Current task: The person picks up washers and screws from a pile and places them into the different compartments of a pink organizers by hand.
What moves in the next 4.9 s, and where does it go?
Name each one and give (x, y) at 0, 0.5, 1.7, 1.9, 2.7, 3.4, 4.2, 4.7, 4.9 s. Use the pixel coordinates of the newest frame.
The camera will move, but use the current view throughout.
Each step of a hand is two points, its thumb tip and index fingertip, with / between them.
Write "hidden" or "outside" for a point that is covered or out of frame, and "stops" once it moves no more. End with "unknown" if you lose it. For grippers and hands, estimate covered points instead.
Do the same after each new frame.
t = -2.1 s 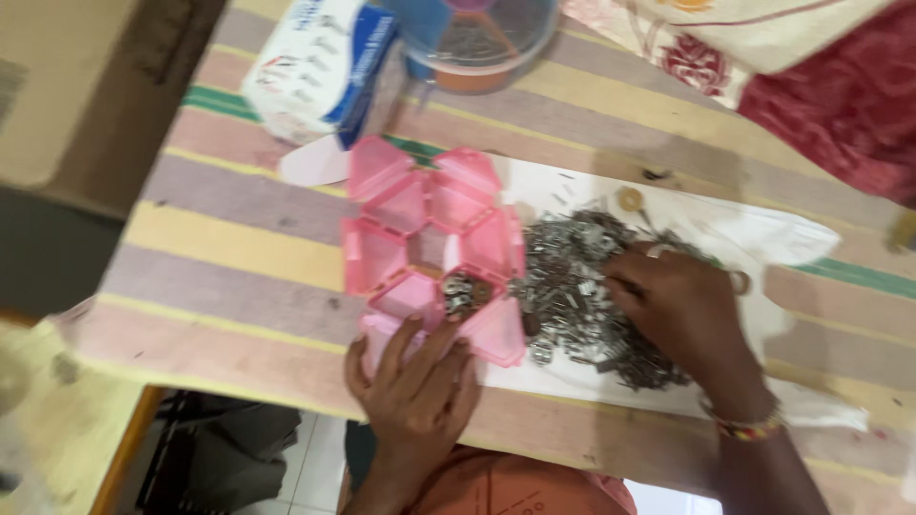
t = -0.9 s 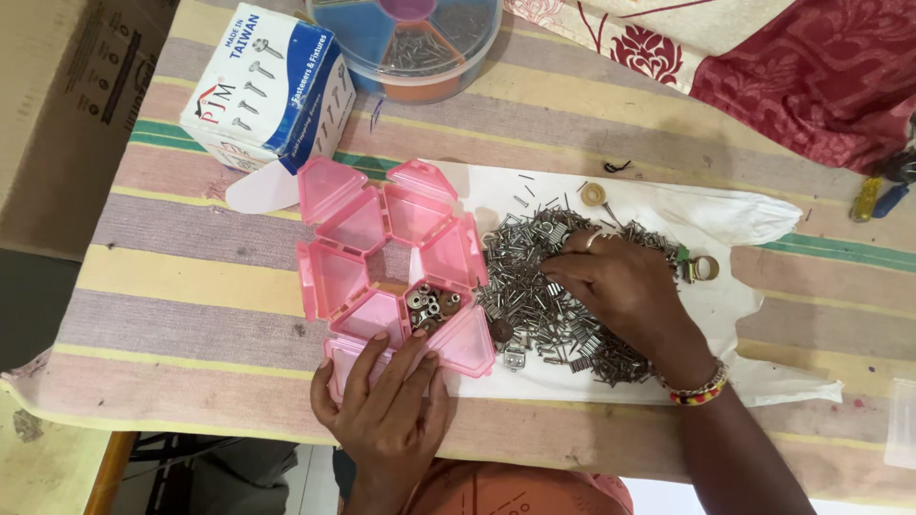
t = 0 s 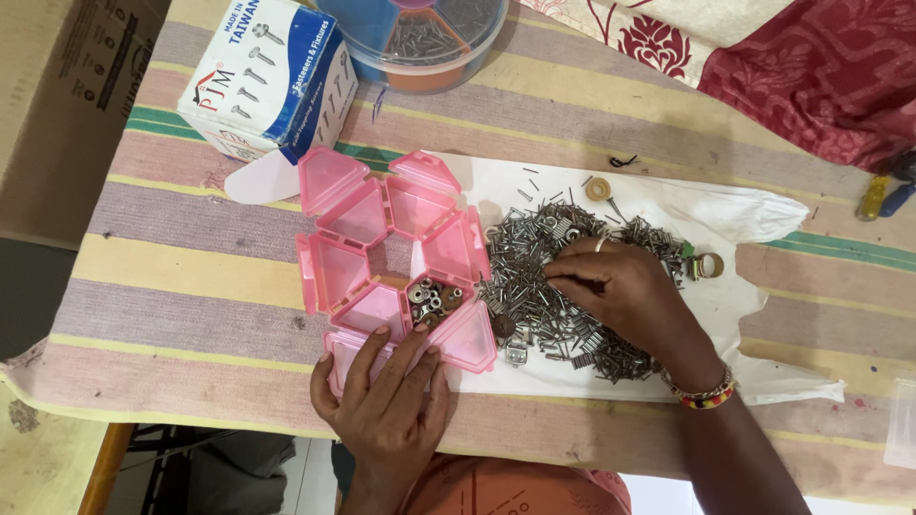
small silver washer: hidden hidden hidden hidden hidden (548, 276) (556, 281) (452, 294) hidden
right hand: (554, 284)/(547, 271) (556, 275)/(553, 268) (581, 297)/(560, 288) (562, 286)/(555, 275) (552, 286)/(556, 275) (550, 278)/(551, 273) (557, 285)/(562, 274) (469, 300)/(459, 285) (495, 295)/(492, 278)

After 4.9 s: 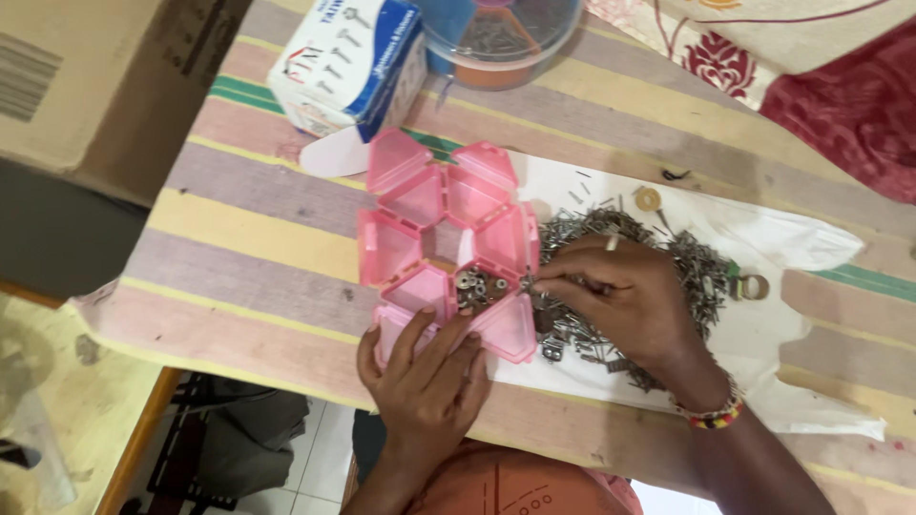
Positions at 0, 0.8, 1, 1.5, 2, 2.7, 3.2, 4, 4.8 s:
right hand: (541, 291)/(540, 275) (600, 278)/(603, 271) (593, 275)/(596, 271) (595, 272)/(595, 261) (589, 285)/(588, 271) (612, 257)/(600, 241) (627, 281)/(616, 277) (609, 275)/(602, 266) (601, 290)/(609, 275)

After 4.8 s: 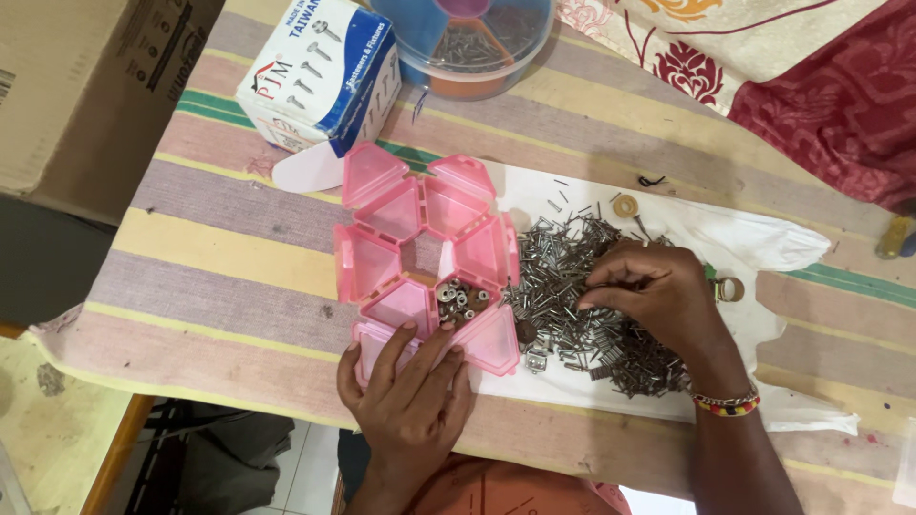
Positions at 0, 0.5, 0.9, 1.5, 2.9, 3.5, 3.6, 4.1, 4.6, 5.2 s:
small metal nut: (581, 303) (472, 303) hidden hidden hidden hidden hidden hidden hidden hidden
small metal nut: hidden hidden hidden hidden hidden (605, 240) (601, 245) (576, 249) (484, 297) hidden
right hand: (583, 299)/(590, 284) (513, 317)/(491, 298) (587, 287)/(576, 262) (590, 277)/(580, 260) (572, 287)/(568, 272) (610, 256)/(603, 233) (607, 255)/(603, 237) (582, 258)/(583, 240) (505, 311)/(499, 293) (603, 270)/(604, 259)

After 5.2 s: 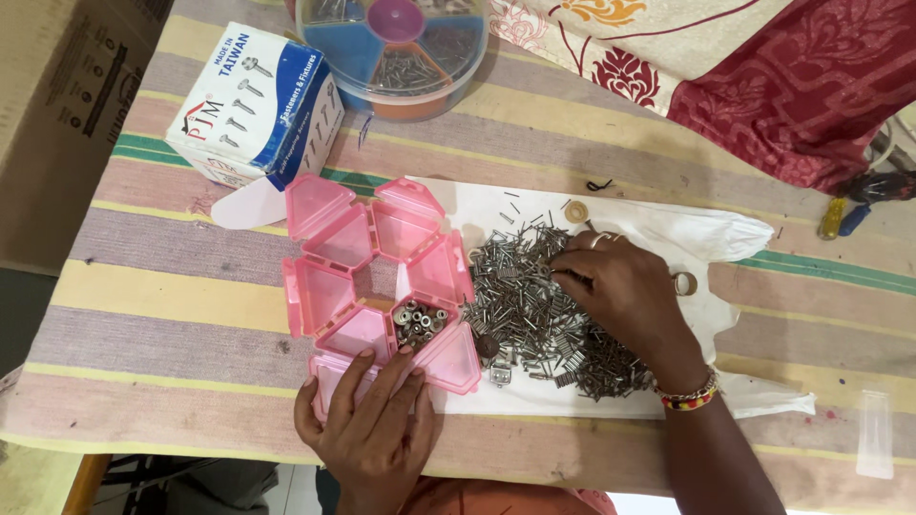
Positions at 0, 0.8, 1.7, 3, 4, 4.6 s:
small metal nut: hidden (531, 296) (475, 297) hidden hidden hidden
small metal nut: hidden hidden hidden hidden (561, 294) (516, 309)
right hand: (555, 278)/(555, 267) (540, 308)/(535, 297) (486, 304)/(479, 286) (545, 306)/(541, 287) (566, 300)/(563, 287) (529, 314)/(516, 301)

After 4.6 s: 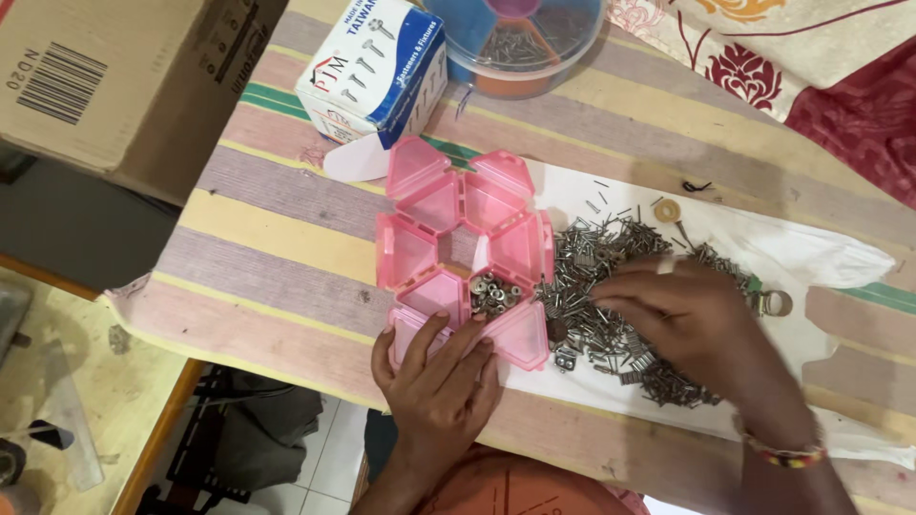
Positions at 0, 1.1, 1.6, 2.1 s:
small metal nut: hidden hidden (636, 290) (506, 293)
right hand: (607, 307)/(596, 292) (637, 303)/(635, 290) (643, 299)/(638, 288) (523, 309)/(515, 293)

